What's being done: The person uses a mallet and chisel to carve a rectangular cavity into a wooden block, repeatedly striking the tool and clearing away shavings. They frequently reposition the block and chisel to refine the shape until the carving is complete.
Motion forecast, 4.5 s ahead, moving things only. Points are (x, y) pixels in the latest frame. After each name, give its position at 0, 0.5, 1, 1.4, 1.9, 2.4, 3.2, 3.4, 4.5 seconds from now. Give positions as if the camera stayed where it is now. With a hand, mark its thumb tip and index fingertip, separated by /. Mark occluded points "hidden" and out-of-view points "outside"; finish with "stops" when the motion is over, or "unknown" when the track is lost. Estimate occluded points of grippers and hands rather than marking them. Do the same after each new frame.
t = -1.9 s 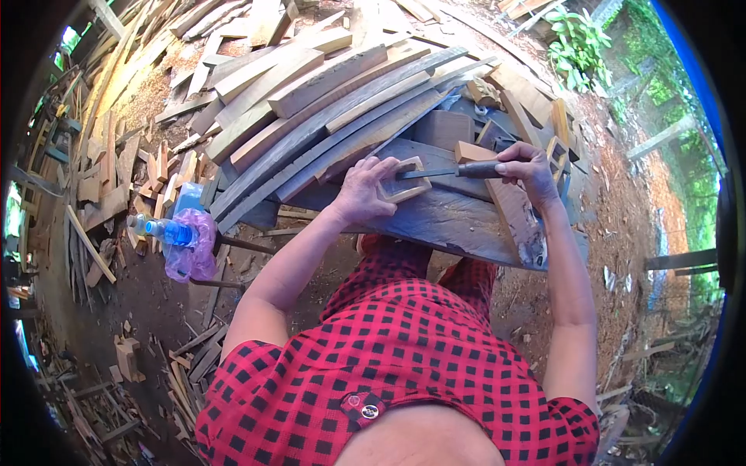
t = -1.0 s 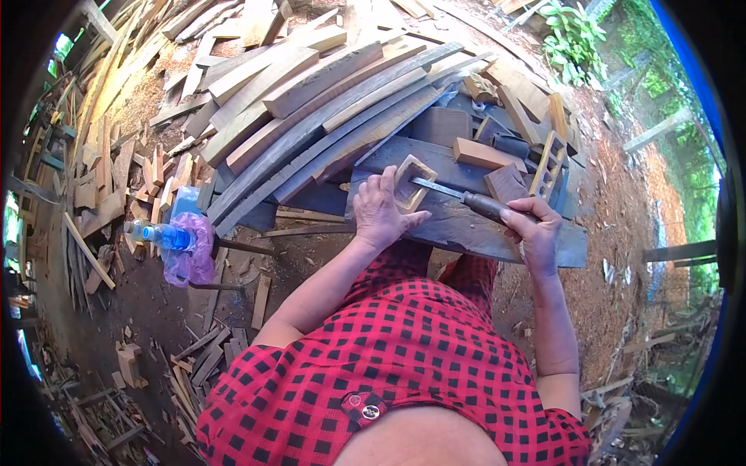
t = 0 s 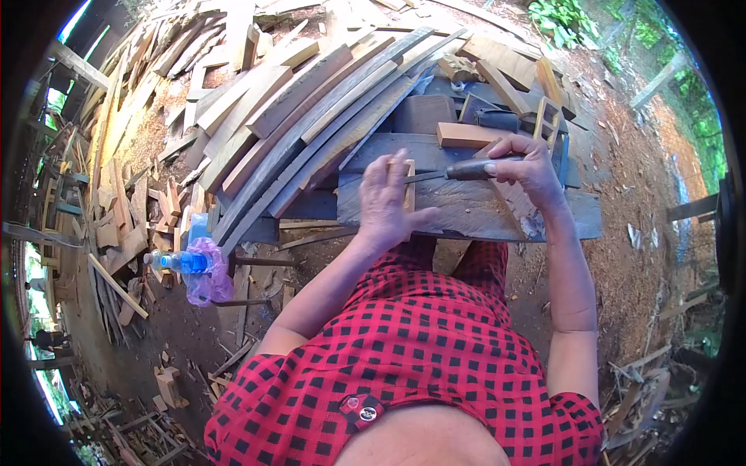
small hollowed wooden block: (407, 189) (387, 198) stops
chisel with dark handle: (457, 171) (450, 174) (463, 172) (463, 172) (468, 173) (461, 177) (442, 174) (442, 173) (439, 208)
thick wooden bar mallet: (519, 207) (519, 207) (519, 207) (516, 192) (630, 201) (655, 232) (569, 207) (630, 247) (573, 206)
left hand: (434, 211)/(403, 151) (473, 185)/(482, 155) (478, 180)/(474, 165) (478, 180)/(475, 164) (479, 183)/(476, 166) (472, 188)/(471, 170) (457, 185)/(453, 169) (457, 184)/(453, 168) (450, 223)/(449, 205)
right hand: (491, 167)/(493, 160) (488, 169)/(487, 160) (523, 191)/(531, 151) (510, 228)/(542, 184) (591, 224)/(585, 189) (614, 249)/(616, 207) (547, 251)/(538, 213) (557, 243)/(569, 203) (551, 251)/(549, 212)

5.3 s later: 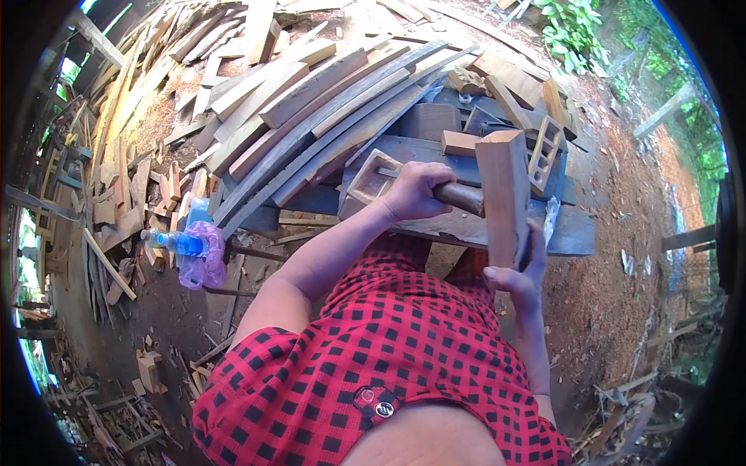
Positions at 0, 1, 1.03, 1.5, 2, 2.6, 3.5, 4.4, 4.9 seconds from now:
chisel with dark handle: (436, 190) (433, 178) (433, 177) (432, 196) (425, 206) (423, 199) (420, 191) (416, 185) (415, 184)
thick wooden bar mallet: (505, 198) (512, 199) (527, 199) (574, 207) (583, 208) (585, 265) (583, 269) (599, 274) (586, 282)
left hand: (447, 208)/(450, 185) (445, 193)/(445, 176) (447, 190)/(446, 174) (443, 212)/(444, 194) (432, 223)/(433, 204) (432, 217)/(438, 197) (427, 209)/(431, 188) (425, 202)/(426, 185) (421, 202)/(427, 183)
right hand: (491, 267)/(516, 216) (491, 265)/(511, 222) (498, 265)/(517, 222) (537, 261)/(551, 223) (537, 263)/(561, 221) (500, 289)/(536, 249) (498, 289)/(530, 250) (515, 285)/(547, 244) (488, 279)/(526, 244)

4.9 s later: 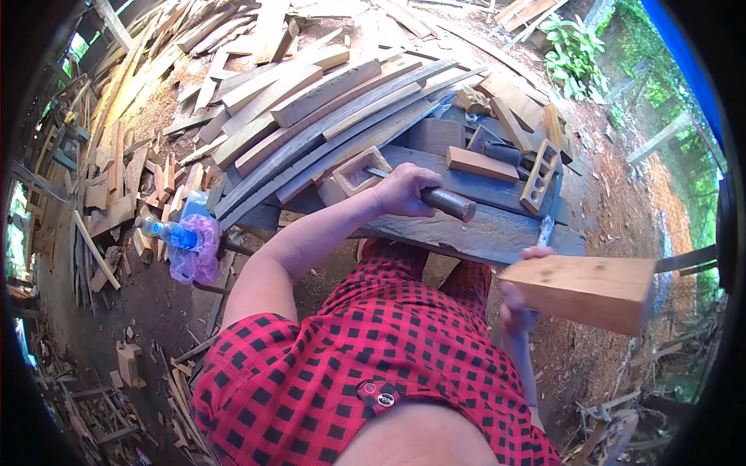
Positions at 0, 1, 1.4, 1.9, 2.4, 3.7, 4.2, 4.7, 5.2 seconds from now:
chisel with dark handle: (423, 193) (422, 195) (422, 196) (421, 196) (421, 195) (441, 203) (416, 211) stops
thick wooden bar mallet: (580, 290) (479, 224) (555, 284) (532, 260) (491, 229) (499, 247) (497, 246) (575, 255) (575, 277)
left hand: (427, 212)/(435, 193) (425, 212)/(432, 196) (424, 212)/(430, 197) (424, 212)/(428, 197) (424, 210)/(428, 196) (446, 216)/(448, 201) (421, 228)/(421, 211) stops
right hand: (490, 286)/(527, 255) (451, 280)/(494, 242) (473, 283)/(514, 254) (466, 280)/(508, 248) (462, 281)/(507, 250) (478, 287)/(490, 264) (478, 286)/(488, 264) (516, 288)/(540, 249) (494, 299)/(533, 252)

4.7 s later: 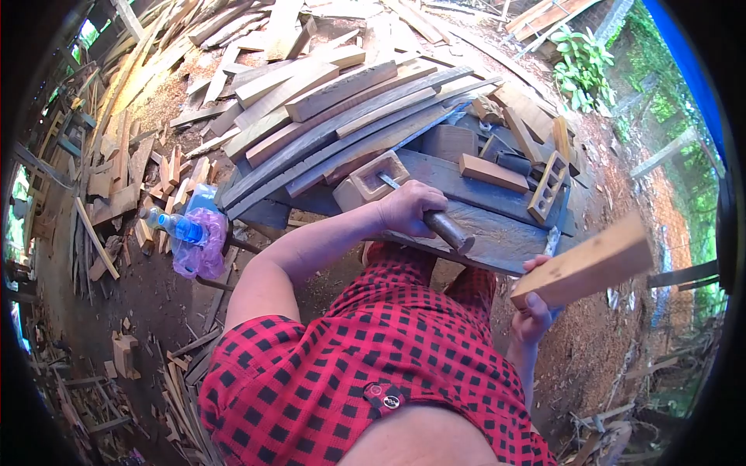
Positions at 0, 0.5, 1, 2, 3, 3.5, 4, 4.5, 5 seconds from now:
small hollowed wooden block: (374, 181) (374, 181) (374, 181) (374, 181) (374, 181) (380, 169) (393, 175) stops
chisel with dark handle: (427, 216) (430, 211) (429, 206) (430, 201) (434, 203) (423, 183) (438, 190) (441, 195) (453, 177)
thick wooden bar mallet: (585, 263) (585, 285) (550, 293) (485, 231) (502, 199) stops
left hand: (430, 234)/(437, 214) (431, 230)/(439, 210) (433, 225)/(442, 206) (434, 222)/(442, 206) (431, 214)/(436, 197) (376, 196)/(359, 158) (393, 204)/(376, 170) stops
right hand: (529, 294)/(552, 257) (507, 304)/(546, 260) (475, 293)/(520, 262) (460, 283)/(496, 252) (468, 227)/(471, 202) (446, 204)/(436, 188) (462, 216)/(449, 189) (470, 219)/(452, 193) (490, 193)/(481, 180)

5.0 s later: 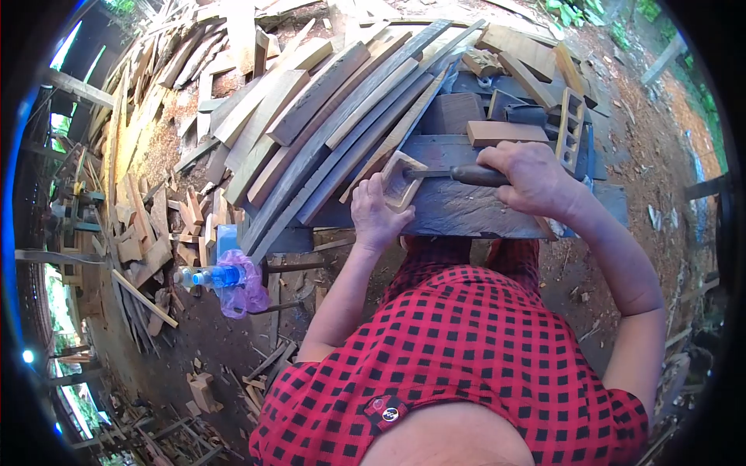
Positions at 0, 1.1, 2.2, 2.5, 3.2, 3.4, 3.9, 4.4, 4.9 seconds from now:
small hollowed wooden block: (400, 182) (433, 202) (438, 206) stops
chisel with dark handle: (462, 174) (479, 170) (456, 122) (459, 136) (461, 134) (462, 132) (461, 136) (462, 136) (449, 135)
thick wooden bar mallet: (547, 221) (547, 221) (547, 221) (531, 183) (613, 86) (478, 93) (555, 53) (594, 71) (527, 168)
left hand: (409, 208)/(384, 178) (416, 221)/(423, 183) (492, 149)/(480, 112) (488, 142)/(476, 129) (484, 145)/(479, 120) (485, 146)/(480, 120) (488, 142)/(474, 135) (487, 149)/(480, 119) (478, 139)/(464, 125)
right hand: (507, 183)/(493, 169) (495, 165)/(498, 144) (464, 155)/(436, 76) (532, 226)/(555, 173) (561, 81)/(561, 55) (534, 137)/(517, 71) (547, 76)/(532, 28) (560, 93)/(548, 53) (533, 198)/(548, 160)

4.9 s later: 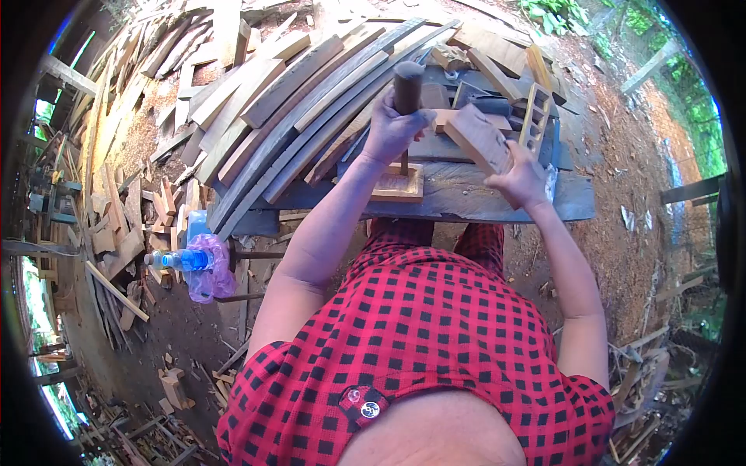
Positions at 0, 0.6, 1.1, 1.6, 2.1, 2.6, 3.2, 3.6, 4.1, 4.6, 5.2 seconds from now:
small hollowed wooden block: (396, 183) (396, 182) (358, 185) (394, 184) stops
chisel with dark handle: (406, 112) (401, 112) (407, 189) (343, 156) (380, 141) (386, 121) (405, 119) (407, 120) stops
thick wooden bar mallet: (483, 146) (506, 160) (506, 160) (506, 160) (506, 160) (506, 160) (503, 112) (438, 79) (437, 62) (454, 18) (516, 29)
left hand: (433, 115)/(420, 103) (427, 110)/(416, 110) (434, 175)/(421, 175) (363, 140)/(347, 140) (412, 135)/(396, 134) (416, 121)/(401, 116) (435, 122)/(422, 121) (438, 125)/(426, 121) stops
right hand: (491, 179)/(507, 143) (407, 205)/(421, 154) (410, 197)/(416, 164) (411, 200)/(420, 162) (411, 202)/(420, 162) (448, 183)/(464, 131) (505, 162)/(521, 116) (483, 136)/(460, 62) (486, 105)/(472, 48) (490, 64)/(473, 18) (487, 70)/(479, 29)

